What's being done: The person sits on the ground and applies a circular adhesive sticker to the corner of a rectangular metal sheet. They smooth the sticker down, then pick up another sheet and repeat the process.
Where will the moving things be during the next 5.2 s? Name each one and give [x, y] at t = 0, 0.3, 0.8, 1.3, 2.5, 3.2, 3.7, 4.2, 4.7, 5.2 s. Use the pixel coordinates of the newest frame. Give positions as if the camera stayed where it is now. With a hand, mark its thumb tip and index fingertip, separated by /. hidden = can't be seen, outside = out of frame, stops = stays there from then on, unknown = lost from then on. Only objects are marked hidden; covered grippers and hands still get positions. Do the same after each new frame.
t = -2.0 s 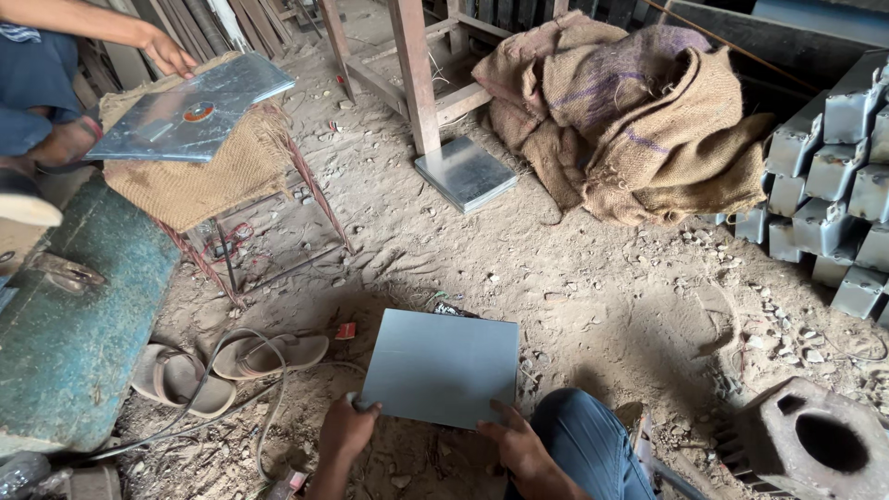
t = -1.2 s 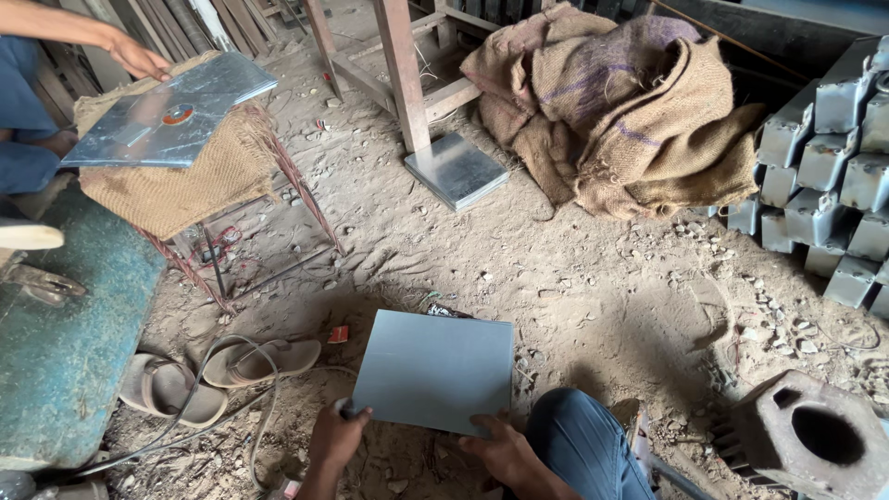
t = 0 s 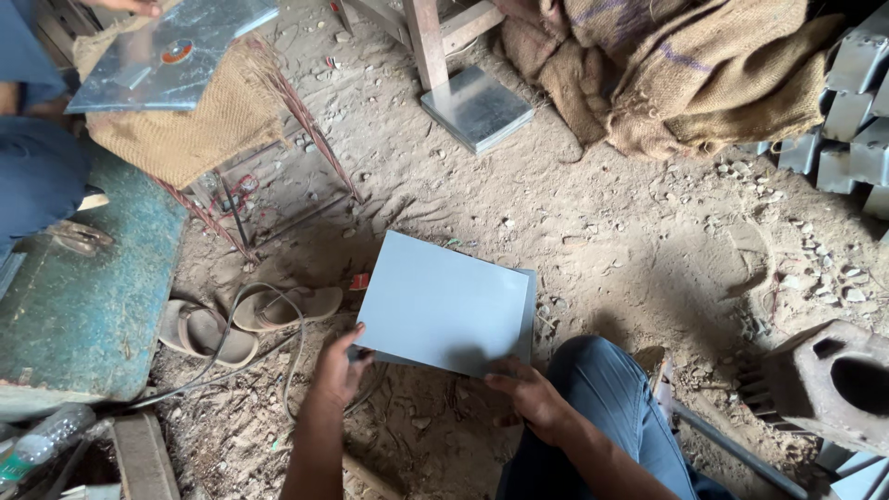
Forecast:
rectangular grey metal sheet: [444, 306] [440, 303] [415, 303] [693, 394] [820, 402] [867, 378] [861, 380] [804, 397] [825, 399] [825, 397]
left hand: [360, 330]/[364, 333] [366, 321]/[369, 314] [309, 304]/[332, 303] [577, 295]/[597, 296] [687, 409]/[689, 409] stops
right hand: [489, 377]/[490, 365] [484, 378]/[481, 369] [562, 375]/[533, 367] [779, 466]/[743, 462] [801, 462]/[785, 472] [884, 473]/[862, 474] [860, 460]/[845, 469] [782, 456]/[779, 471] [831, 461]/[812, 471] [824, 461]/[815, 472]

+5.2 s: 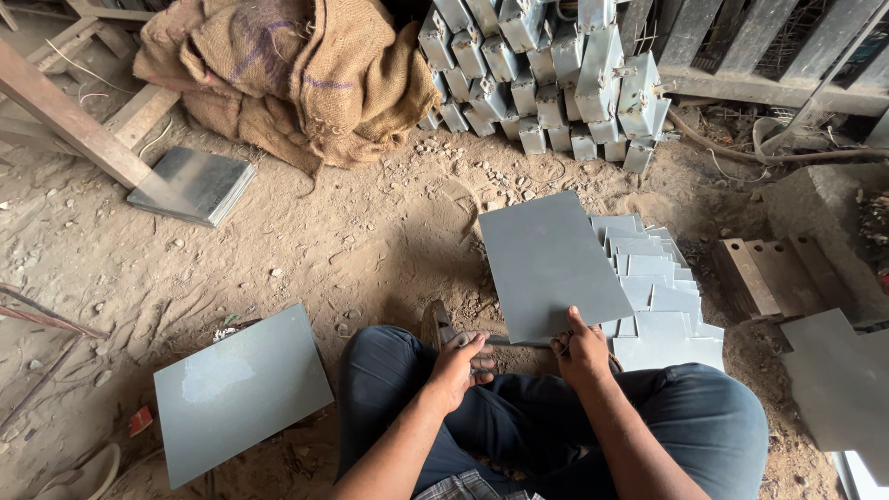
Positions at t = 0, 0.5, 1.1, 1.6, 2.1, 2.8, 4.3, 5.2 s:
rectangular grey metal sheet: [551, 265] [550, 265] [542, 267] [543, 249] [534, 333] [521, 328] [520, 324] [557, 329]
left hand: [479, 336]/[488, 337] [479, 337]/[488, 336] [479, 337]/[487, 334] [472, 328]/[487, 330] [418, 313]/[460, 315] [437, 320]/[454, 316] [429, 320]/[450, 317] [505, 350]/[527, 306]
right hand: [572, 309]/[574, 319] [571, 308]/[570, 315] [571, 305]/[566, 313] [598, 300]/[582, 299] [623, 301]/[606, 308] [575, 320]/[590, 337] [585, 305]/[590, 322] [596, 308]/[586, 309]

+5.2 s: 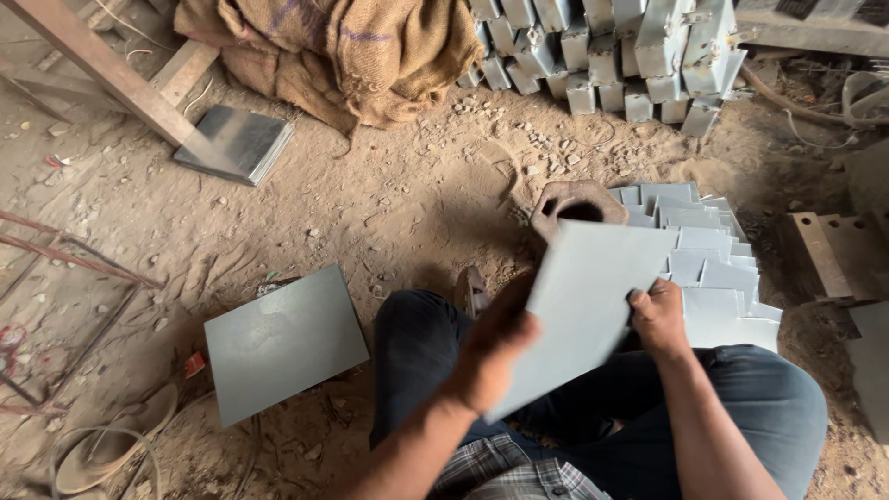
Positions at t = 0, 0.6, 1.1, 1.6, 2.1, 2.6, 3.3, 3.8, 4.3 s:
rectangular grey metal sheet: [583, 306] [663, 281] [665, 282] [572, 310] [576, 310] [570, 310] [526, 317] [508, 297] [527, 320]
left hand: [527, 326]/[551, 281] [679, 340]/[668, 280] [683, 342]/[673, 282] [554, 311]/[566, 315] [553, 318]/[571, 324] [538, 312]/[540, 334] [460, 306]/[478, 306] [432, 303]/[455, 300] [456, 309]/[467, 310]
right hand: [627, 286]/[616, 286] [623, 309]/[609, 311] [621, 305]/[600, 303] [627, 274]/[613, 278] [630, 273]/[610, 278] [622, 273]/[614, 285] [641, 262]/[632, 286] [646, 267]/[610, 281] [589, 291]/[590, 296]

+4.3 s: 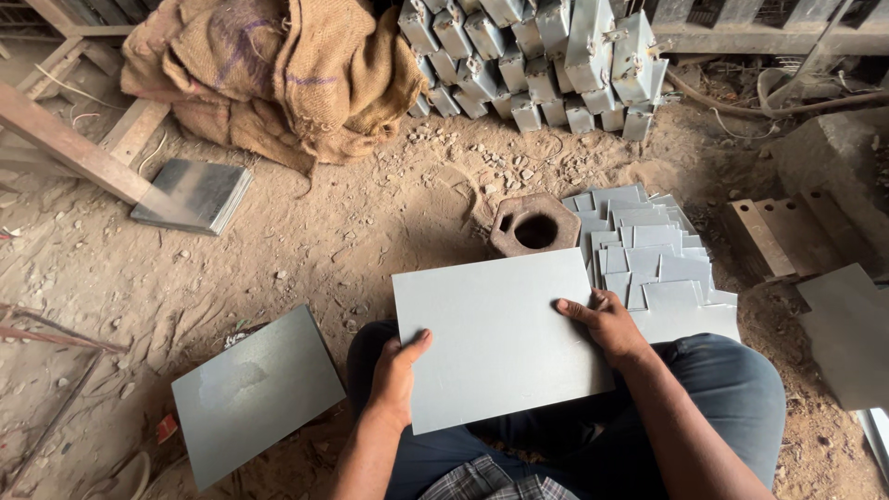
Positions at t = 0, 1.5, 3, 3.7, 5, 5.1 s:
rectangular grey metal sheet: [500, 337] [513, 268] [560, 239] [578, 231] [588, 231] [593, 232]
left hand: [427, 334]/[440, 333] [442, 271]/[469, 269] [463, 308]/[484, 307] [470, 306]/[486, 306] stops
right hand: [558, 303]/[562, 307] [603, 271]/[611, 270] [606, 276]/[603, 286] [581, 286]/[581, 299] [596, 281]/[600, 286] [599, 283]/[601, 289]

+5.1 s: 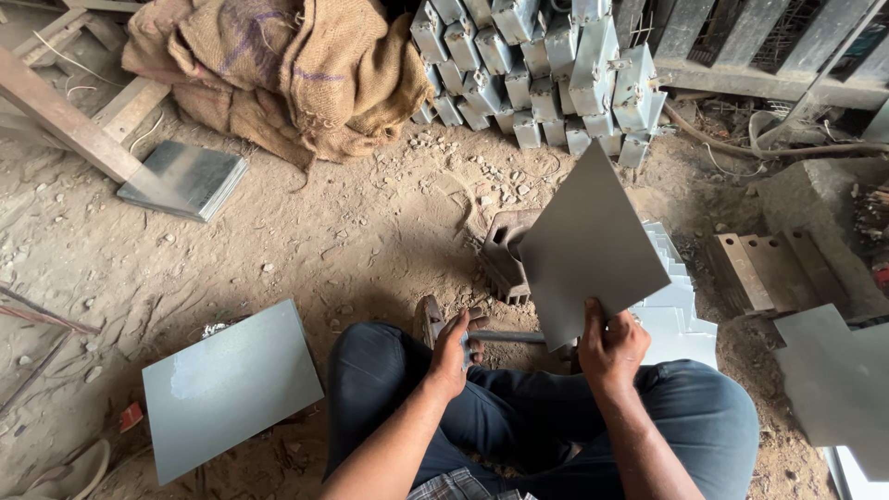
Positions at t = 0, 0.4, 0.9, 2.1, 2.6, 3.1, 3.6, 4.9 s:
rectangular grey metal sheet: [590, 250] [582, 247] [593, 253] [530, 288] [527, 282] [529, 282] [529, 267] [563, 229]
left hand: [463, 312]/[479, 313] [464, 311]/[480, 313] [463, 312]/[479, 313] [474, 322]/[471, 329] [478, 322]/[478, 316] [480, 326]/[480, 321] [485, 328]/[486, 323] [479, 321]/[488, 319]
right hand: [593, 300]/[594, 306] [586, 301]/[591, 307] [602, 299]/[599, 306] [557, 313]/[561, 324] [565, 302]/[560, 314] [558, 313]/[562, 321] [592, 300]/[586, 295] [590, 295]/[576, 289]

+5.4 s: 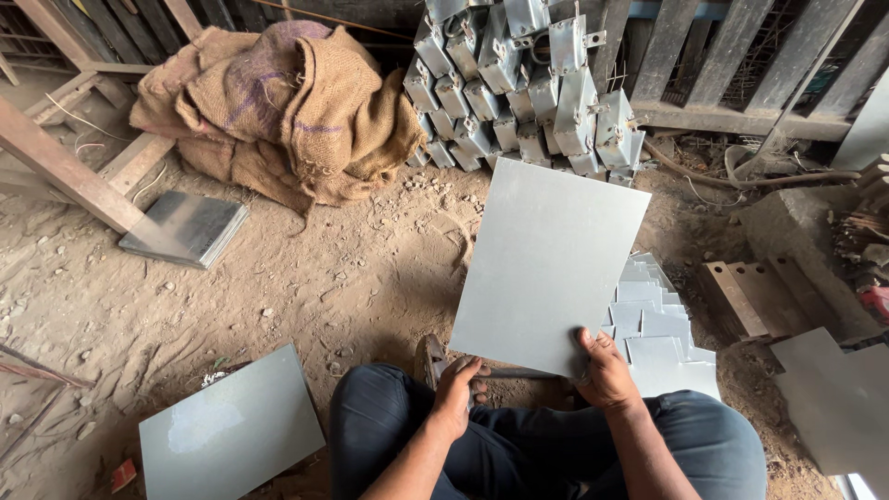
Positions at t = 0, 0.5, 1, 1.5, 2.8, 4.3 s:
rectangular grey metal sheet: [550, 267] [533, 286] [534, 304] [525, 308] [517, 311] [526, 306]
small square metal piece: hidden hidden [465, 385] [467, 388] hidden [463, 333]
left hand: [477, 358]/[483, 360] [470, 357]/[477, 361] [451, 348]/[469, 354] [464, 351]/[474, 356] [476, 356]/[466, 341] [449, 333]/[448, 330]
right hand: [586, 331]/[570, 328] [582, 327]/[565, 329] [580, 331]/[564, 335] [552, 347]/[555, 363] [521, 377]/[519, 382] [533, 359]/[517, 373]

